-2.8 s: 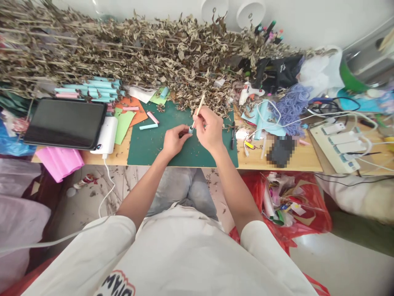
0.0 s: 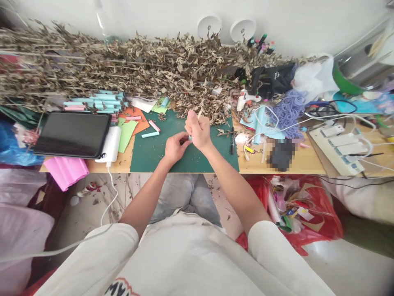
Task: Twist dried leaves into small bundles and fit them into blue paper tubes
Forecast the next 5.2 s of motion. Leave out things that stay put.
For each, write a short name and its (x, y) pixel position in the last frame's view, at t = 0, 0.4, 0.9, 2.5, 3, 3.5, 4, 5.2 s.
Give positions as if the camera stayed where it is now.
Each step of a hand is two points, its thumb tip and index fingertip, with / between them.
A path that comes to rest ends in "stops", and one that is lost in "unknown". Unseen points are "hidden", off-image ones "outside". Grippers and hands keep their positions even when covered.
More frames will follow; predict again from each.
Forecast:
thin wooden stick: (197, 119) (195, 121) (197, 116) (189, 122) (228, 119) (219, 143) (213, 144) (205, 143)
blue paper tube: (190, 138) (189, 138) (190, 138) hidden (188, 139) (181, 131) (175, 132) (169, 131)
left hand: (189, 141)/(191, 141) (190, 141)/(191, 140) (190, 142)/(191, 140) (188, 141)/(189, 141) (190, 140)/(190, 138) (182, 136)/(183, 131) (170, 138)/(172, 131) (189, 139)/(190, 132)
right hand: (191, 110)/(195, 129) (191, 108)/(195, 127) (192, 102)/(195, 123) (182, 114)/(189, 131) (272, 121)/(241, 117) (223, 141)/(221, 137) (218, 146)/(218, 146) (202, 135)/(202, 135)

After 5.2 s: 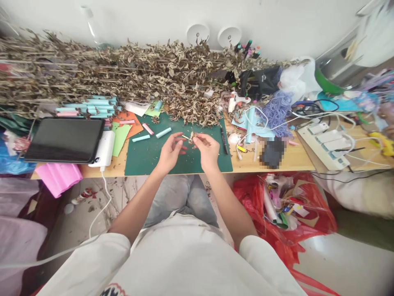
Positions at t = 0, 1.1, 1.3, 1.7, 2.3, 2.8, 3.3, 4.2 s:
thin wooden stick: (198, 144) (208, 146) (221, 149) stops
small bundle of dried leaves: (191, 136) (183, 142) (184, 142) (188, 141) stops
left hand: (184, 140)/(184, 134) (181, 141)/(179, 140) (182, 140)/(179, 139) (187, 138)/(186, 136) (188, 142)/(191, 136) (188, 139)/(189, 135) (189, 140)/(188, 137) (189, 139)/(188, 138)
right hand: (196, 136)/(196, 136) (215, 151)/(212, 148) (225, 157)/(223, 154) (193, 147)/(195, 138) (189, 136)/(190, 137) (191, 137)/(189, 135) (192, 139)/(188, 139) (191, 141)/(187, 136)

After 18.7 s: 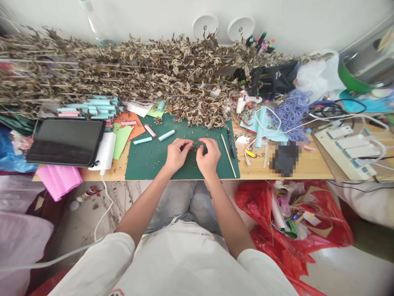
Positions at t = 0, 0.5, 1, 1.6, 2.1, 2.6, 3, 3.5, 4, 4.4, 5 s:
right hand: (203, 146)/(198, 141) (200, 143)/(196, 145) (195, 144)/(194, 145) stops

